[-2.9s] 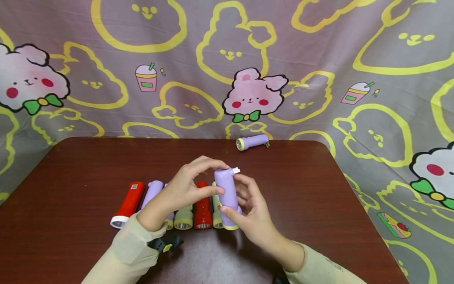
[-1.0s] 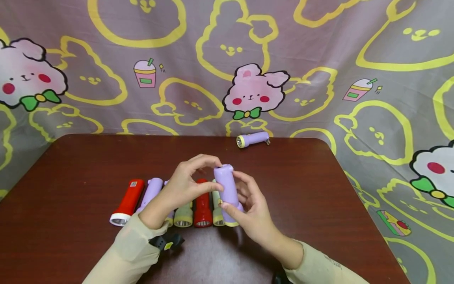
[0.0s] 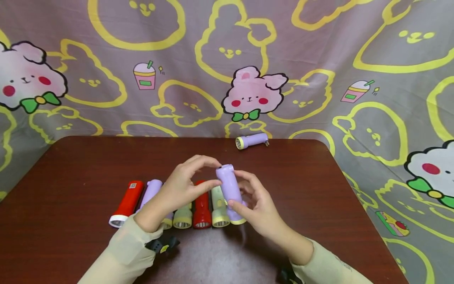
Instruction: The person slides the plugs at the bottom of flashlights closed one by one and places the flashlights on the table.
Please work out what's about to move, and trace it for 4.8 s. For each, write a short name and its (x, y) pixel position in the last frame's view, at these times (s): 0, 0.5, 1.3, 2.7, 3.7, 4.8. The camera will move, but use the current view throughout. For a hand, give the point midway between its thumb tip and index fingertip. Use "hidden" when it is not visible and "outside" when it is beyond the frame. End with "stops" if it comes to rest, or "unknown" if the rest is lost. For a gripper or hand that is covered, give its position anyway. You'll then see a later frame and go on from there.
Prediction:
purple flashlight with yellow rim: (231, 194) (243, 190) (245, 188) (239, 197) (234, 200) (236, 201)
left hand: (220, 177) (207, 178) (189, 183) (195, 198) unknown
right hand: (231, 188) (242, 185) (244, 182) (238, 192) (235, 193) (239, 194)

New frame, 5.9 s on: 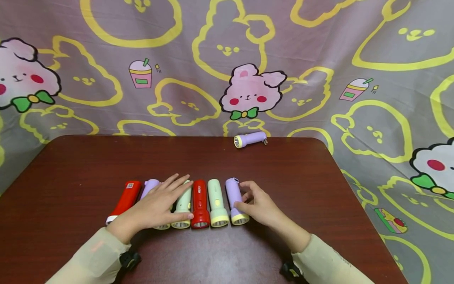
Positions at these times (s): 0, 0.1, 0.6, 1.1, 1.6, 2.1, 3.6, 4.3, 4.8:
right hand: (238, 196) (238, 196) (240, 198) (238, 198) (238, 198) (238, 199) (258, 181) (261, 155) (256, 144)

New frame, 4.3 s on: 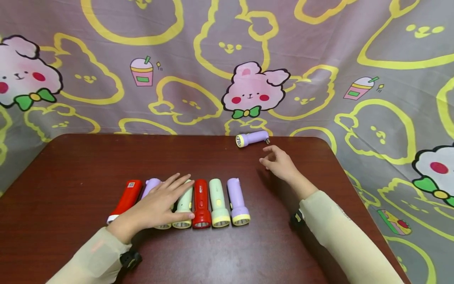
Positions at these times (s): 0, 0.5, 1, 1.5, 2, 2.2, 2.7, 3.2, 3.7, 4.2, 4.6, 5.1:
purple flashlight with yellow rim: (252, 138) (252, 138) (250, 138) (250, 139) (250, 140) (249, 144) (249, 145) (249, 145) (249, 147) (252, 144) (253, 141) (256, 136)
right hand: (263, 155) (258, 143) (255, 139) (248, 139) (243, 144) (242, 149) (244, 150) (248, 145) (247, 154) (252, 148) (251, 146) (255, 141)

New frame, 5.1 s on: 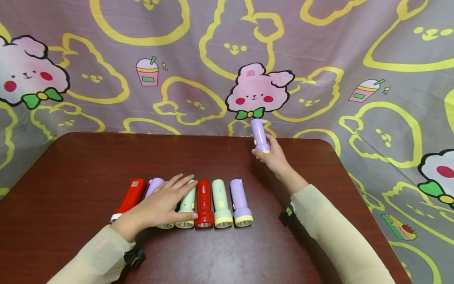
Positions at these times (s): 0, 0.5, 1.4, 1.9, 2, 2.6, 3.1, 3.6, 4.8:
purple flashlight with yellow rim: (260, 137) (264, 136) (258, 146) (256, 154) (255, 156) (250, 167) (243, 174) (237, 181) (237, 187)
right hand: (259, 142) (262, 139) (257, 149) (252, 159) (251, 162) (246, 174) (239, 182) (232, 188) (231, 190)

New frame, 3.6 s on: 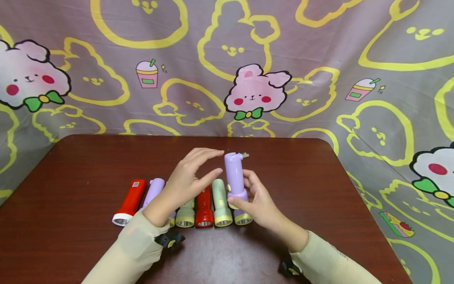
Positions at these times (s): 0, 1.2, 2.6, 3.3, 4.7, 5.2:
purple flashlight with yellow rim: (236, 180) (236, 186) (232, 194) (231, 196) (241, 188) (253, 187)
left hand: (223, 163) (237, 168) (233, 176) (230, 178) (237, 171) (248, 170)
right hand: (231, 187) (230, 189) (227, 195) (227, 199) (238, 192) (250, 191)

